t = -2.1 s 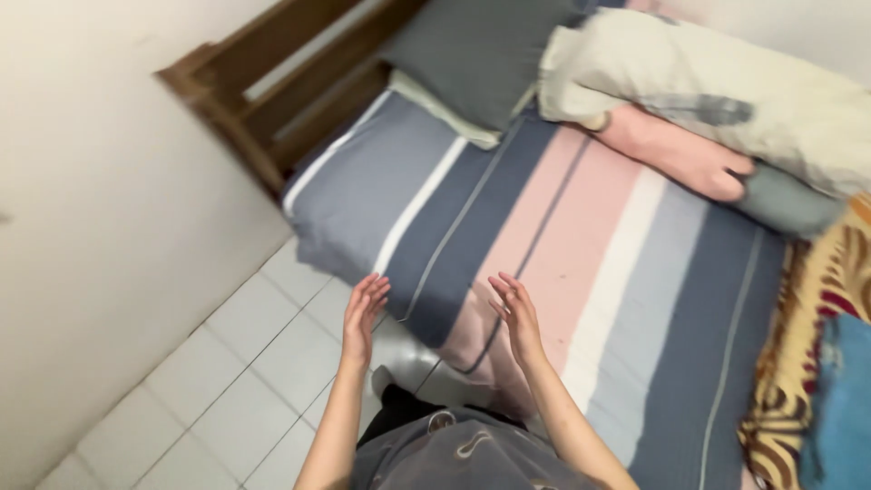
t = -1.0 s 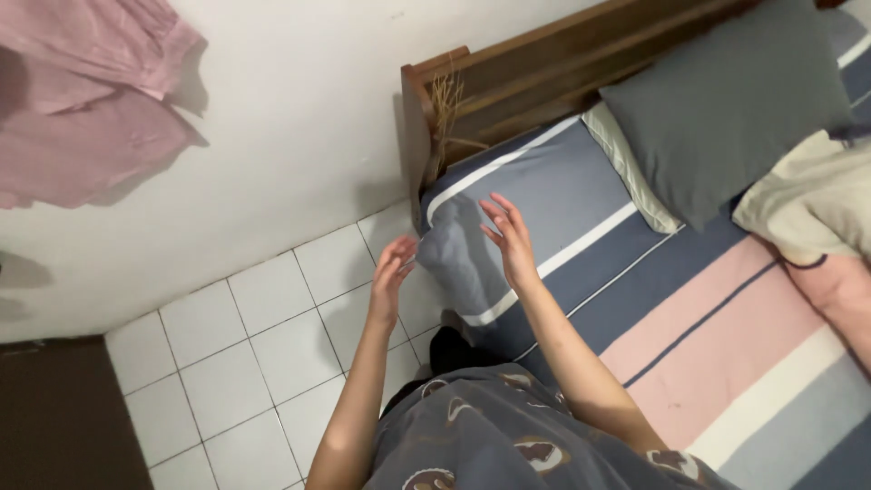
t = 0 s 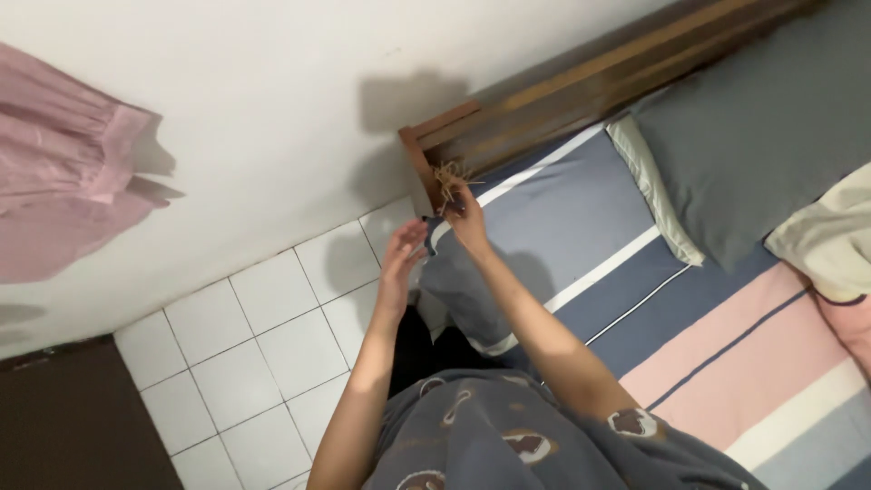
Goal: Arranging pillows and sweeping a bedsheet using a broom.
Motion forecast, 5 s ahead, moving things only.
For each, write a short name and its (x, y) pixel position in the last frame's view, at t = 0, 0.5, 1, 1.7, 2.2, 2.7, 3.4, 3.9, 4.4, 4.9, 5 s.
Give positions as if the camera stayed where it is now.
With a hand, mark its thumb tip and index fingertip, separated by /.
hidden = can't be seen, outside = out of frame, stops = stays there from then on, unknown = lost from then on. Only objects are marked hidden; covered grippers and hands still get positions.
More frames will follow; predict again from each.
stick broom with green handle: (449, 188) (456, 198) (531, 140) (695, 285) (693, 406) (699, 455) (631, 424) (606, 410) (514, 344) (578, 384) (538, 340)
left hand: (408, 243)/(416, 219) (403, 216)/(415, 195) (448, 210)/(459, 182) (587, 299)/(587, 293) (639, 415)/(631, 411) (604, 411)/(609, 403) (602, 413)/(611, 396) (593, 379)/(597, 362) (543, 353)/(548, 342) (519, 328)/(524, 313) (510, 319)/(514, 304)
right hand: (445, 207)/(446, 178) (456, 203)/(451, 193) (511, 161)/(507, 155) (634, 314)/(648, 289) (554, 407)/(585, 408) (620, 462)/(647, 464) (580, 471)/(584, 460) (551, 469)/(558, 462) (482, 405)/(494, 389) (537, 399)/(558, 391) (505, 364)/(519, 352)

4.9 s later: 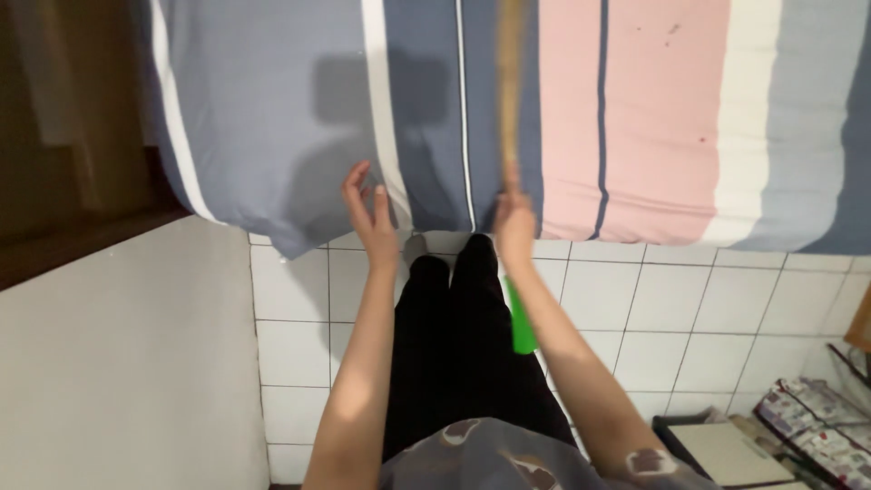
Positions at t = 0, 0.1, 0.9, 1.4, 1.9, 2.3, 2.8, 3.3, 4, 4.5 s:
stick broom with green handle: (510, 143) (427, 159) (610, 99) (525, 105) stops
left hand: (380, 186)/(367, 165) (362, 192)/(348, 172) (468, 213)/(477, 209) (572, 215)/(575, 211) (637, 175)/(649, 143) (615, 225)/(643, 192) (537, 236)/(537, 233) (537, 241)/(536, 237) (561, 228)/(565, 232) (549, 229)/(539, 226)
right hand: (505, 199)/(513, 167) (444, 212)/(439, 188) (592, 112)/(629, 85) (551, 132)/(567, 97) (596, 205)/(596, 184) (569, 279)/(556, 261) (582, 236)/(577, 232) (579, 246)/(573, 250) (605, 232)/(595, 236) (590, 232)/(584, 233)

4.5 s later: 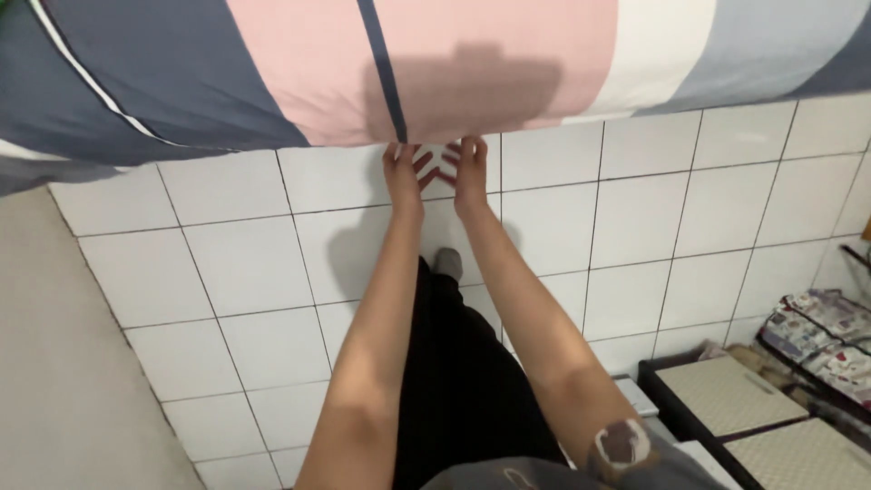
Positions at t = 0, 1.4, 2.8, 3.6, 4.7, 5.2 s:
left hand: (408, 142)/(400, 141) (357, 135)/(374, 124) (216, 179)/(253, 129) (28, 62)/outside outside outside
right hand: (469, 135)/(464, 140) (478, 126)/(455, 115) (434, 98)/(399, 66) outside (139, 124)/(74, 56) (88, 161)/(18, 104)

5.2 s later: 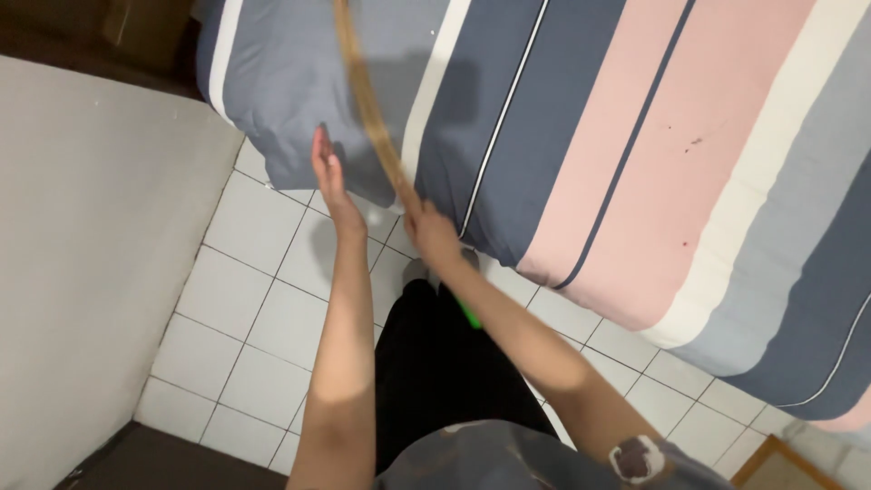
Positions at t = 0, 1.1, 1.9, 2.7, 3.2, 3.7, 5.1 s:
stick broom with green handle: (388, 157) (484, 168) (533, 186) (514, 156) (519, 143) (532, 156) (464, 128)
left hand: (332, 153)/(320, 124) (476, 123)/(486, 122) (455, 67)/(431, 50) outside outside (442, 11)/(435, 7) (455, 91)/(460, 76)
right hand: (408, 218)/(406, 184) (504, 260)/(522, 204) (538, 210)/(533, 176) (528, 199)/(526, 165) (537, 190)/(537, 157) (548, 193)/(544, 164) (490, 186)/(490, 179)

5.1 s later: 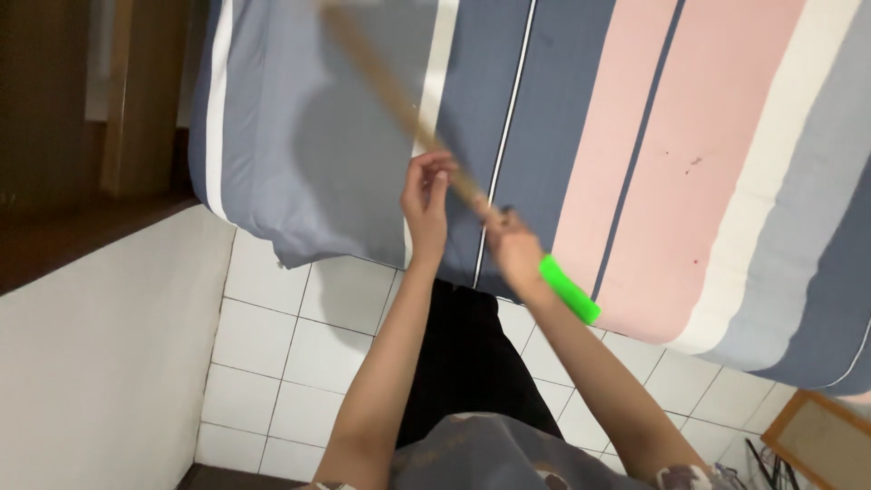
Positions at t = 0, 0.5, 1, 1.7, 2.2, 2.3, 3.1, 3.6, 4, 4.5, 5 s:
stick broom with green handle: (456, 177) (550, 176) (664, 202) (781, 277) (688, 184) (693, 186) (668, 228) (730, 333) (713, 249) (786, 225) (538, 197)
left hand: (442, 173)/(445, 157) (482, 170)/(471, 138) (516, 172)/(512, 152) (617, 222)/(622, 197) (658, 244)/(655, 220) (665, 244)/(660, 220) (662, 242)/(666, 219) (659, 240)/(660, 215) (674, 216)/(674, 185) (666, 195)/(666, 160) (673, 183)/(665, 142)
right hand: (490, 229)/(489, 221) (566, 256)/(569, 230) (623, 244)/(633, 233) (719, 310)/(745, 288) (643, 245)/(678, 223) (641, 245)/(674, 221) (584, 314)/(628, 295) (636, 353)/(677, 353) (646, 307)/(686, 292) (732, 246)/(809, 244) (561, 308)/(578, 265)

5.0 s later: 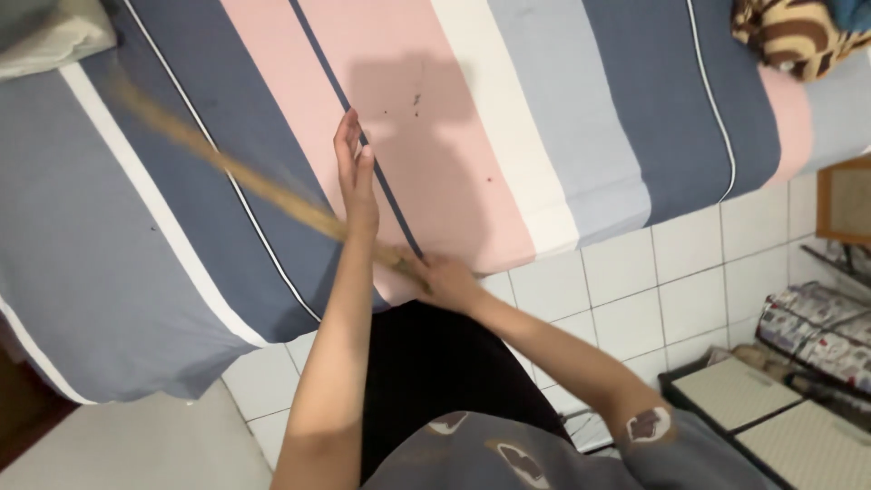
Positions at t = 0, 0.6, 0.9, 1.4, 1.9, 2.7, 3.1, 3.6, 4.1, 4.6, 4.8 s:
stick broom with green handle: (320, 220) (583, 192) (586, 167) (624, 199) (671, 175) (744, 189) (679, 132) (544, 89) (374, 71) (121, 163) (19, 233)
left hand: (369, 148)/(350, 115) (485, 194)/(488, 161) (545, 207)/(553, 170) (593, 207)/(596, 175) (628, 190)/(630, 161) (666, 153)/(668, 128) (650, 150)/(657, 133) (519, 192)/(518, 166) (418, 202)/(405, 181) (265, 274)/(249, 258) (197, 318)/(174, 302)
right hand: (421, 291)/(402, 248) (507, 271)/(560, 253) (514, 201)/(543, 193) (543, 216)/(581, 214) (604, 194)/(644, 189) (682, 187)/(738, 206) (605, 193)/(659, 185) (515, 211)/(535, 183) (425, 219)/(422, 197) (274, 290)/(263, 267) (210, 331)/(204, 309)

